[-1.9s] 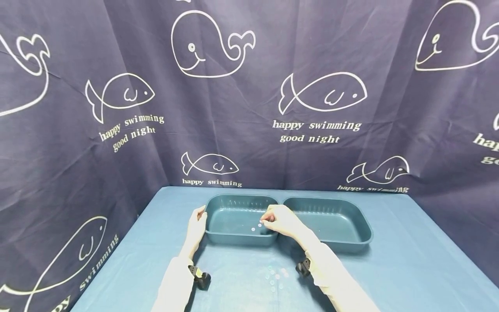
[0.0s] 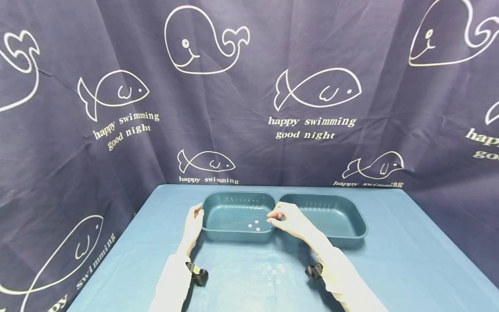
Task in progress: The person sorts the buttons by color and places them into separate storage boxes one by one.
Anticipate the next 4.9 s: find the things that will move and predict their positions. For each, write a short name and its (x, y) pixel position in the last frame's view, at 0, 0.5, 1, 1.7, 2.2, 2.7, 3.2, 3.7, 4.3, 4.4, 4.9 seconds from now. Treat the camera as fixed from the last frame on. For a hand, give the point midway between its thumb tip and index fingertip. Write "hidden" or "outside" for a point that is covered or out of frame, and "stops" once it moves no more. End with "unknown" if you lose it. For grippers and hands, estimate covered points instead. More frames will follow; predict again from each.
right hand: (273, 220) (277, 226) (278, 234) (283, 246) (284, 253) (286, 259) (287, 268) (288, 273) stops

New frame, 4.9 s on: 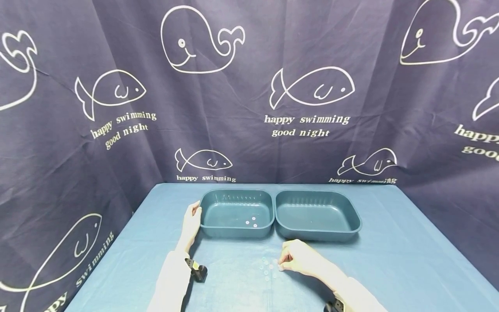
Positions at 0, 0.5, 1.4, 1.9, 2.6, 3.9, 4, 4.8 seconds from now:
pink button: (280, 264) (279, 262) (279, 252) (276, 244) (268, 232) (257, 217) stops
right hand: (284, 270) (283, 265) (285, 254) (281, 245) (273, 233) (262, 219) stops

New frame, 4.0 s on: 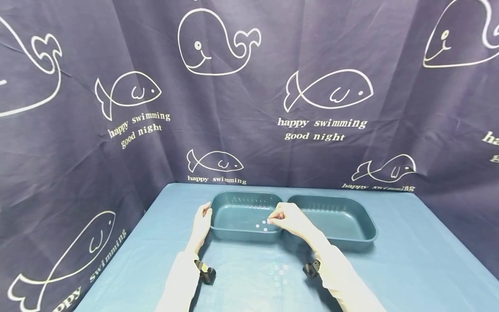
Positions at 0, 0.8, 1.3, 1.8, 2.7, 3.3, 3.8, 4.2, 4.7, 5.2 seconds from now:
right hand: (273, 223) (272, 219) (270, 218) (268, 219) (269, 217) (275, 221) (283, 231) (289, 241) (292, 250) (293, 256)

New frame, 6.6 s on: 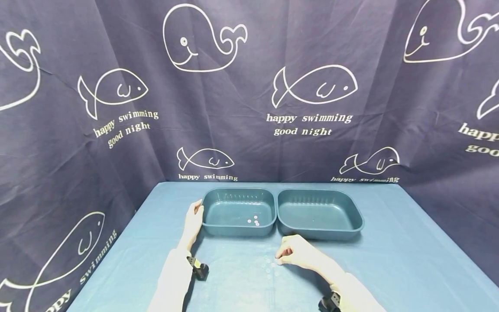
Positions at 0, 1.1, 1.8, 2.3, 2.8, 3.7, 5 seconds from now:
pink button: (277, 259) (278, 260) (278, 257) (278, 251) (278, 246) (269, 229) (246, 213)
right hand: (281, 263) (283, 264) (283, 260) (285, 255) (284, 248) (274, 232) (252, 216)

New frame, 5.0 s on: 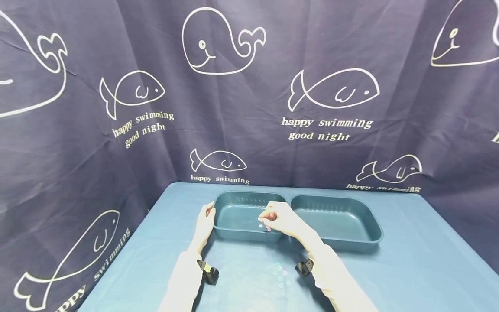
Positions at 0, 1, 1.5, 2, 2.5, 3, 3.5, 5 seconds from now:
pink button: (260, 218) (251, 215) (249, 225) stops
right hand: (265, 221) (255, 216) (257, 215) (262, 218) (271, 229) (286, 241) (290, 250) (292, 274)

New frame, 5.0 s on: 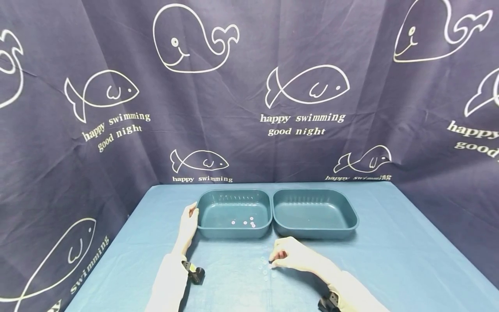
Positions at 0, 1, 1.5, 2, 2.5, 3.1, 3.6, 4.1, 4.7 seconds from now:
light blue button: (270, 266) (270, 266) (270, 266) (271, 266) (270, 263) (272, 256) (274, 246) (272, 231) (268, 217)
right hand: (275, 266) (274, 269) (274, 269) (275, 268) (276, 262) (280, 256) (281, 245) (278, 231) (274, 217)

